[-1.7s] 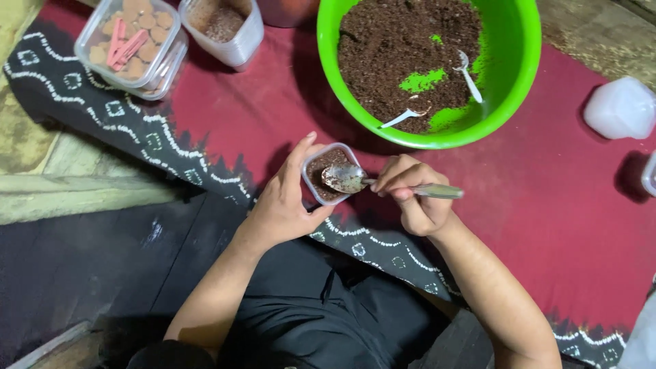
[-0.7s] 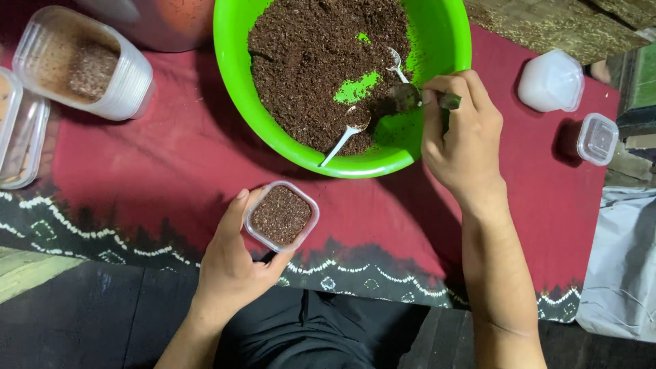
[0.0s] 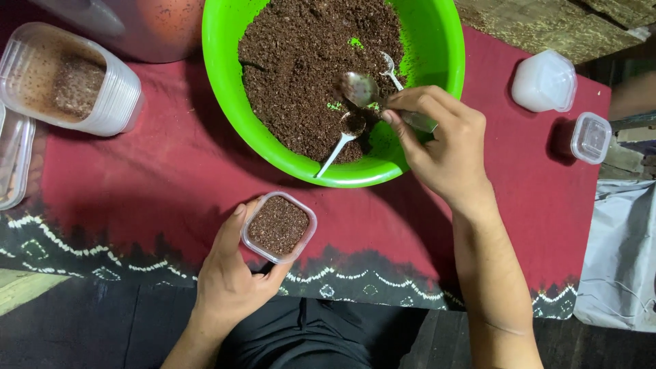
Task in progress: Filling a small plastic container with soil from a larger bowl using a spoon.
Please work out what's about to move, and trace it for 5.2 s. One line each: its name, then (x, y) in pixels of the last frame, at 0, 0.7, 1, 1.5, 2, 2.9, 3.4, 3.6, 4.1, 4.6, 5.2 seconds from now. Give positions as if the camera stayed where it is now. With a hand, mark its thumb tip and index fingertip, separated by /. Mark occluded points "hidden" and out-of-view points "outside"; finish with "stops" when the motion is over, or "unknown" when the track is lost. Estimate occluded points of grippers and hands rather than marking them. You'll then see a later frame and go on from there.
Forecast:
small square plastic container of soil: (278, 227) (279, 227) (283, 223) (282, 224) (268, 225) (263, 220) (255, 209) (256, 205) stops
metal spoon: (390, 105) (373, 107) (369, 107) (403, 87) (435, 81) (329, 215) (297, 215) (298, 211) (306, 214) (302, 207) (304, 210)
left hand: (293, 247)/(239, 207) (295, 244)/(241, 207) (296, 247)/(245, 205) (296, 240)/(238, 207) (289, 245)/(230, 220) (282, 249)/(196, 198) (276, 227)/(205, 181) (277, 225)/(212, 184) (273, 220)/(213, 185) stops
right hand: (387, 118)/(391, 106) (383, 120)/(386, 103) (375, 125)/(377, 107) (424, 92)/(431, 73) (465, 85)/(478, 69) (356, 219)/(362, 231) (319, 216)/(319, 209) (325, 218)/(319, 205) (329, 235)/(324, 220) (330, 210)/(323, 205) (326, 230)/(321, 213)

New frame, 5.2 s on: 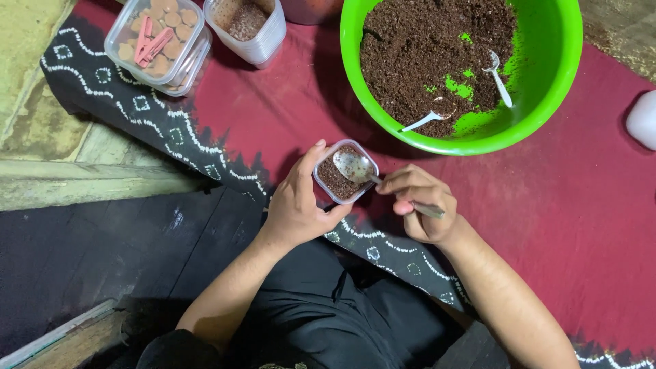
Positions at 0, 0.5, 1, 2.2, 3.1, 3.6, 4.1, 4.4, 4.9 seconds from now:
metal spoon: (385, 187) (377, 191) (370, 201) (378, 173) (386, 183) (385, 185) (386, 177) stops
left hand: (350, 194)/(321, 144) (348, 194)/(320, 143) (343, 196)/(321, 143) (346, 196)/(312, 131) (340, 199)/(314, 129) (338, 200)/(315, 129) (339, 201)/(322, 129) (352, 197)/(319, 130) (359, 203)/(325, 134)
right hand: (399, 208)/(399, 196) (382, 215)/(385, 205) (374, 230)/(377, 214) (405, 170)/(395, 177) (407, 182)/(402, 184) (406, 182)/(399, 188) (409, 170)/(400, 167) (403, 168)/(396, 163) (411, 163)/(403, 159)

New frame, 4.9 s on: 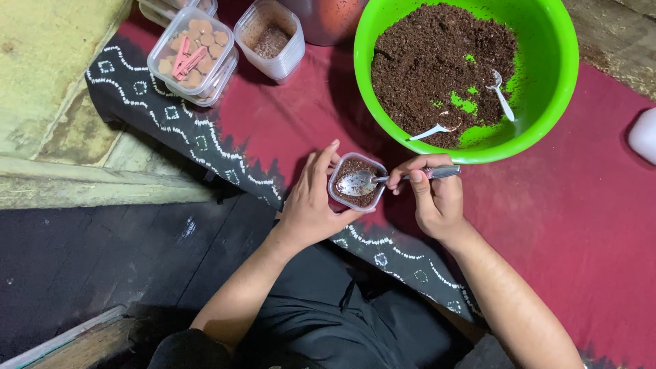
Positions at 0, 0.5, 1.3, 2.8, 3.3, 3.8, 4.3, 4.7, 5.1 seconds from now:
small square plastic container of soil: (358, 182) (361, 184) (365, 188) (375, 198) stops
metal spoon: (394, 178) (396, 181) (400, 184) (410, 195) (413, 193) (412, 199) (416, 200) (408, 196) (411, 196)
left hand: (367, 209)/(336, 142) (362, 208)/(339, 147) (352, 212)/(345, 149) (373, 221)/(359, 161) (371, 217)/(357, 158) (360, 216)/(362, 156) (359, 219)/(358, 157) (375, 221)/(353, 156) (375, 228)/(354, 157)
right hand: (416, 169)/(408, 167) (419, 172)/(411, 170) (420, 176)/(411, 176) (432, 187)/(425, 187) (428, 187)/(428, 185) (428, 189)/(426, 189) stops

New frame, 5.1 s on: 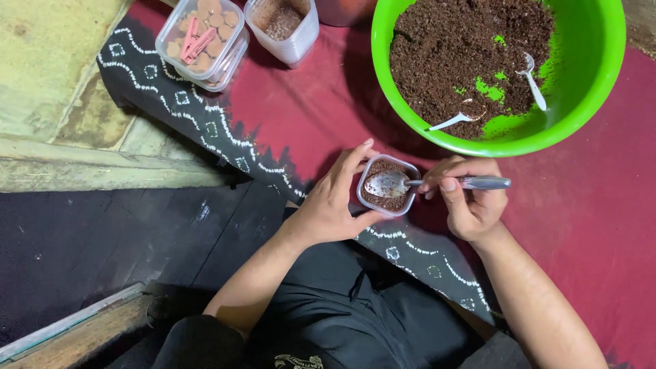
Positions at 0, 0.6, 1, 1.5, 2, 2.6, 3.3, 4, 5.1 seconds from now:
small square plastic container of soil: (388, 186) (387, 186) (386, 186) (384, 186) (389, 185) (393, 190) (391, 192) (506, 91) (542, 80)
metal spoon: (428, 182) (427, 181) (423, 186) (436, 187) (572, 101) (542, 81) (545, 95) outside (602, 111)
left hand: (389, 214)/(368, 140) (394, 219)/(369, 144) (386, 214)/(371, 146) (392, 214)/(369, 145) (397, 215)/(370, 148) (401, 215)/(374, 154) (396, 216)/(375, 157) (491, 134)/(515, 11) (525, 124)/(550, 16)
right hand: (446, 179)/(447, 174) (446, 178)/(447, 172) (435, 179)/(436, 177) (452, 181)/(455, 178) (620, 113)/(609, 91) (549, 96)/(548, 78) (558, 99)/(570, 90) outside (609, 139)/(622, 142)

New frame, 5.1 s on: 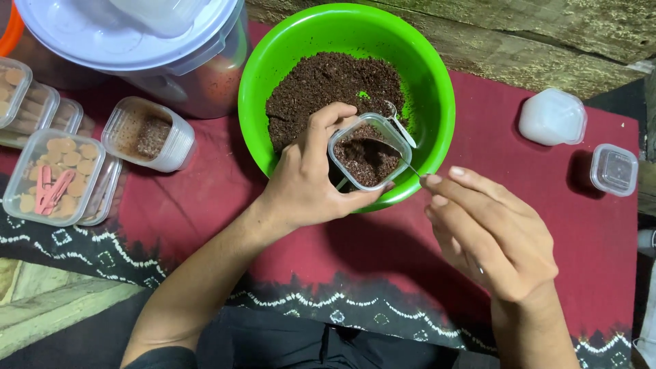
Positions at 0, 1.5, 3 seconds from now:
small square plastic container of soil: (369, 152) (272, 265) (274, 268)
metal spoon: (418, 174) (310, 271) (297, 293)
left hand: (376, 186)/(347, 107) (292, 277)/(244, 246) (292, 279)/(245, 252)
right hand: (432, 197)/(439, 199) (329, 278)/(329, 270) (303, 323)/(309, 311)

